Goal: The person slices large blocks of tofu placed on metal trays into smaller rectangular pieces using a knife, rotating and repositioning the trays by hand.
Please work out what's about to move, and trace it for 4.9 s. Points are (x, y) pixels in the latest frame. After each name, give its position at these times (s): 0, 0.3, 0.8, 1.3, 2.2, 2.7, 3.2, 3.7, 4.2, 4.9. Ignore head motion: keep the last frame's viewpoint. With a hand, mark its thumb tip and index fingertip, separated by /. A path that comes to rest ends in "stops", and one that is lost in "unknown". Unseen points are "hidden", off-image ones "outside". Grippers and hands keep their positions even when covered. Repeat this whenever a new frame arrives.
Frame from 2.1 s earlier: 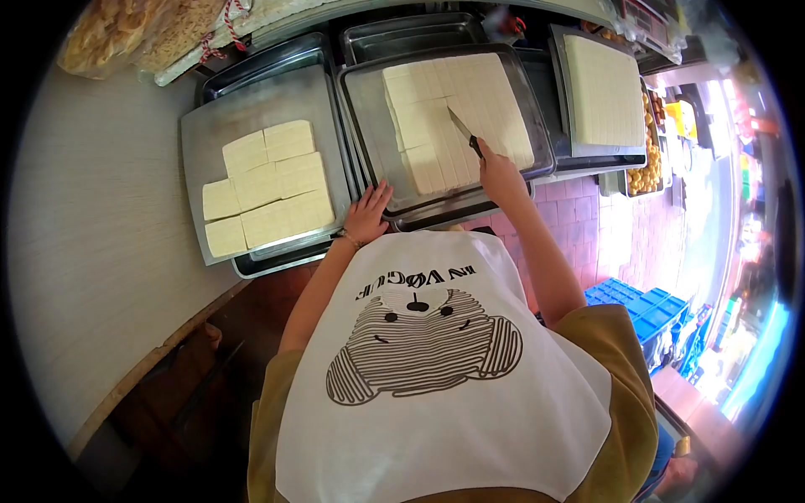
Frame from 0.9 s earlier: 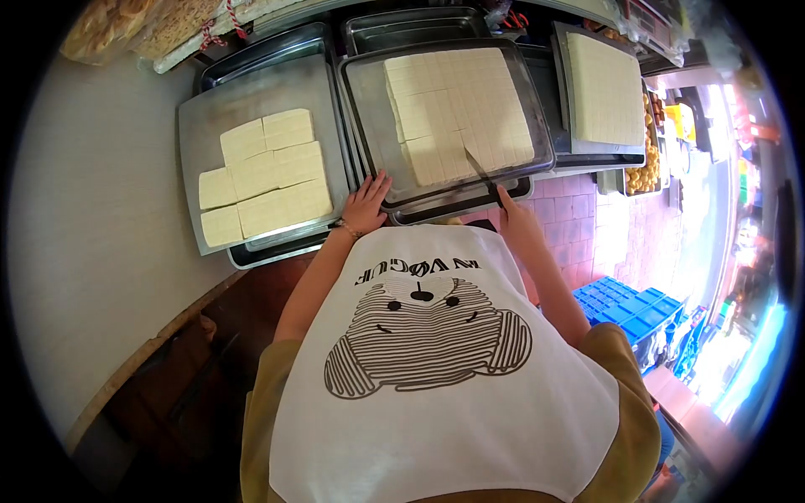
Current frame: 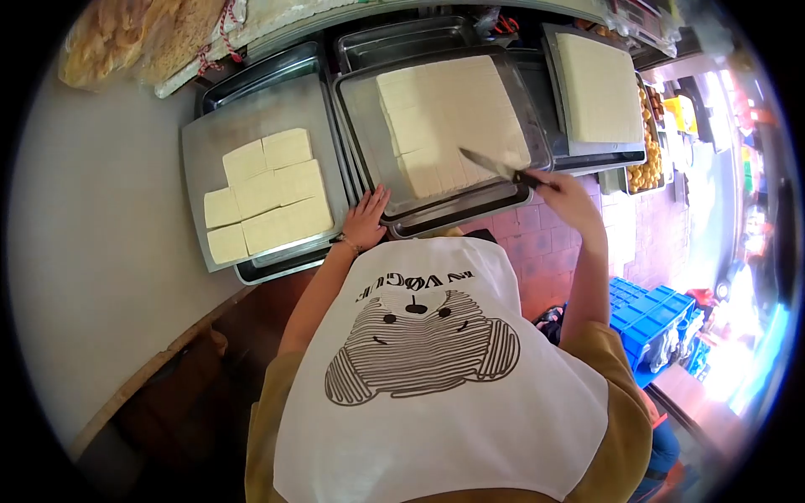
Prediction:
black-handled knife: (506, 171) (492, 86) (472, 82) (472, 83) (470, 92) (478, 112) (487, 134) (494, 153) (502, 176) (525, 237)
right hand: (540, 187)/(529, 169) (507, 111)/(506, 93) (484, 101)/(484, 86) (483, 102)/(482, 87) (483, 114)/(482, 98) (493, 136)/(490, 118) (502, 160)/(500, 140) (510, 183)/(510, 160) (516, 205)/(516, 182) (536, 275)/(541, 252)

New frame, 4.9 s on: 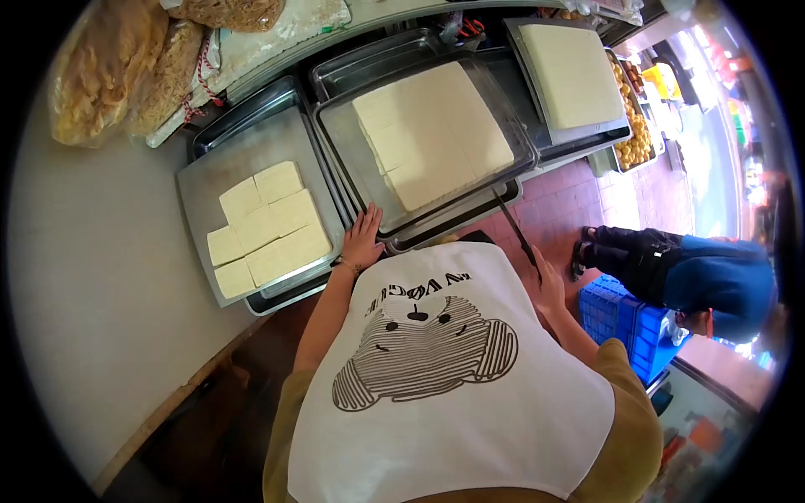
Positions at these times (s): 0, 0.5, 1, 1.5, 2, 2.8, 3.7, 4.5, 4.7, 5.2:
black-handled knife: (517, 233) (477, 110) (462, 86) (460, 86) (468, 101) (493, 141) (526, 202) (451, 169) (378, 160) (320, 1)
left hand: (381, 248)/(379, 209) (387, 243)/(379, 210) (388, 243)/(379, 210) (388, 246)/(378, 211) (387, 245)/(379, 211) (386, 246)/(379, 211) (387, 247)/(379, 210) (415, 220)/(420, 216) (396, 192)/(407, 187) (373, 231)/(381, 225)
right hand: (534, 268)/(535, 245) (493, 139)/(491, 116) (476, 101)/(472, 86) (474, 102)/(470, 87) (485, 119)/(479, 102) (512, 163)/(507, 144) (536, 225)/(535, 203) (467, 217)/(471, 198) (403, 203)/(405, 178) (313, 37)/(334, 13)

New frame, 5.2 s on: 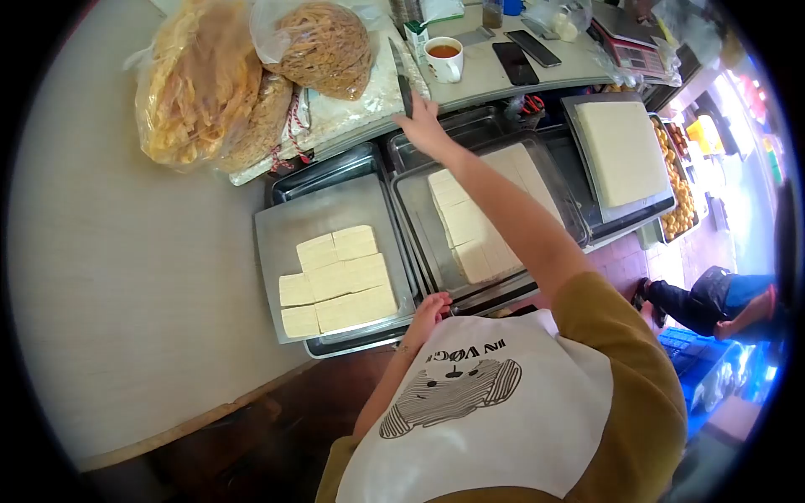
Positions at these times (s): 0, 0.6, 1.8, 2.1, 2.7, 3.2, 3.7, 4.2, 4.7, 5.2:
black-handled knife: (402, 78) (393, 70) (393, 70) (393, 70) (393, 70) (393, 70) (391, 68) (468, 245) (507, 302) (563, 331)
left hand: (439, 298)/(446, 293) (412, 219)/(417, 219) (405, 220)/(409, 223) (423, 267)/(428, 269) (437, 303)/(439, 304) (438, 299)/(438, 301) (449, 302)/(448, 295) (449, 303)/(454, 297) (456, 310)/(441, 297) (447, 309)/(441, 300)
right hand: (401, 119)/(419, 96) (554, 286)/(553, 285) (565, 235)/(555, 228) (572, 193)/(559, 192) (533, 157)/(531, 167) (502, 175)/(504, 162) (392, 105)/(394, 86) (481, 275)/(473, 262) (504, 339)/(500, 330) (560, 362)/(562, 360)

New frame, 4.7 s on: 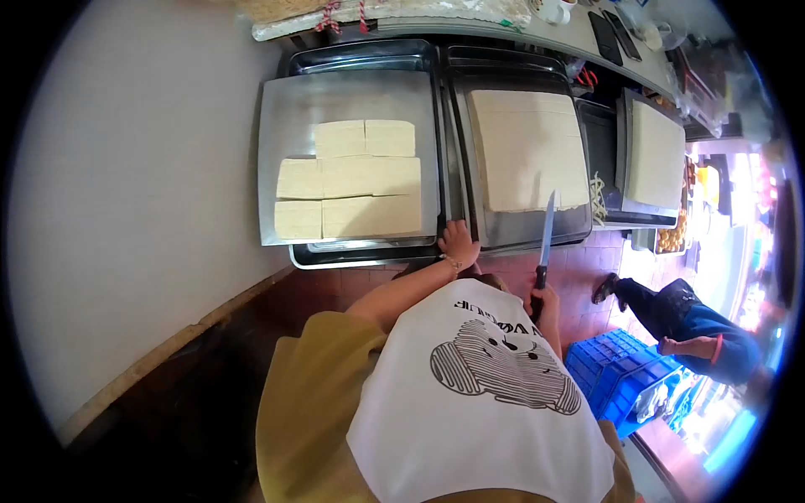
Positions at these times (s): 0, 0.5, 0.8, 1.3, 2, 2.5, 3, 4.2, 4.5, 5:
black-handled knife: (546, 251) (577, 298) (606, 311) (644, 301) (658, 216) (652, 227) (647, 235) (640, 235) (636, 231) (643, 227)
left hand: (474, 244)/(461, 225) (463, 240)/(459, 229) (484, 274)/(474, 268) (606, 270)/(602, 267) (655, 206)/(655, 209) (643, 221)/(643, 222) (636, 226)/(637, 228) (634, 228)/(635, 229) (632, 227)/(633, 227) (641, 223)/(639, 221)
right hand: (535, 290)/(530, 279) (565, 326)/(566, 324) (594, 339)/(596, 335) (636, 318)/(638, 313) (684, 217)/(685, 211) (686, 138)/(687, 130) (680, 135)/(680, 130) (658, 194)/(659, 188) (660, 189)/(660, 183) (662, 205)/(657, 196)

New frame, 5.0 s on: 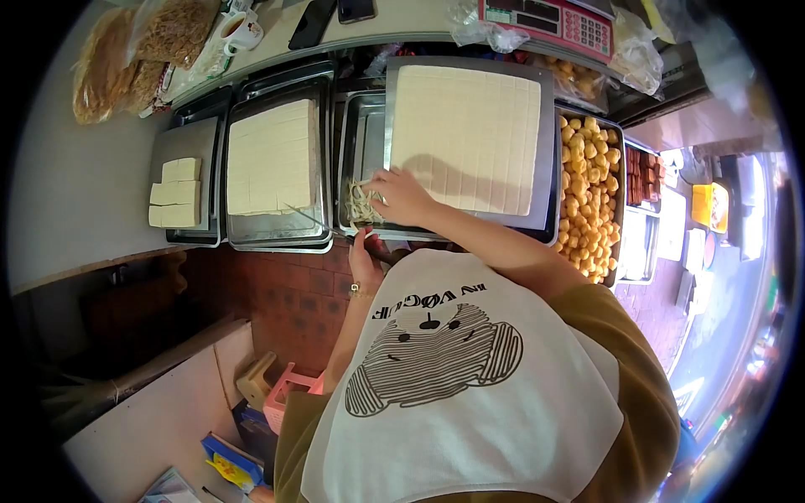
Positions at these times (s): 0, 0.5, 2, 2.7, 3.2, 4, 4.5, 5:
black-handled knife: (347, 235) (471, 188) (442, 82) (445, 81) (448, 89) (449, 111) (447, 127) (446, 144)
left hand: (363, 230)/(369, 228) (489, 209)/(488, 197) (377, 211)/(386, 180) (373, 212)/(387, 184) stops
right hand: (377, 203)/(367, 191) (468, 233)/(462, 226) (446, 102)/(453, 89) (447, 103)/(454, 90) (449, 117)/(456, 102) (448, 143)/(455, 123) (447, 159)/(454, 140) (444, 178)/(449, 158)

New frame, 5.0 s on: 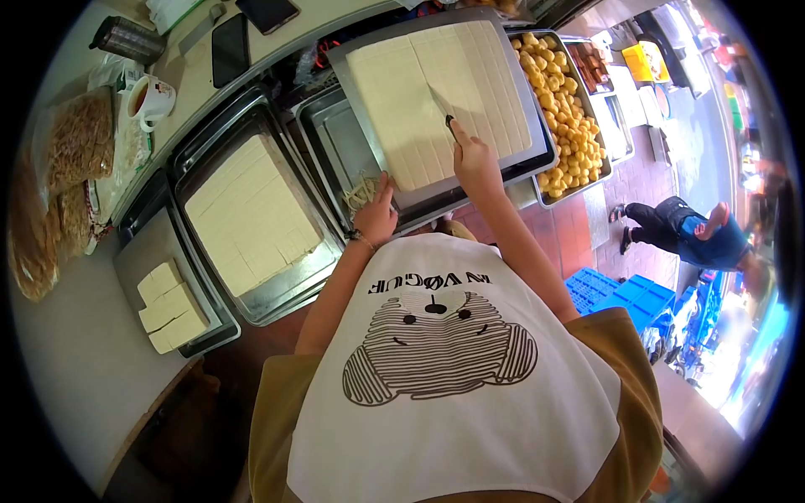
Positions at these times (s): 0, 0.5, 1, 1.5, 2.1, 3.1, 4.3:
black-handled knife: (445, 112) (450, 129) (457, 147) (464, 168) (492, 247) (469, 54) (464, 63)
right hand: (459, 145)/(454, 123) (464, 163)/(461, 141) (470, 180)/(467, 157) (477, 203)/(475, 179) (511, 270)/(507, 248) (484, 82)/(480, 60) (480, 91)/(474, 71)

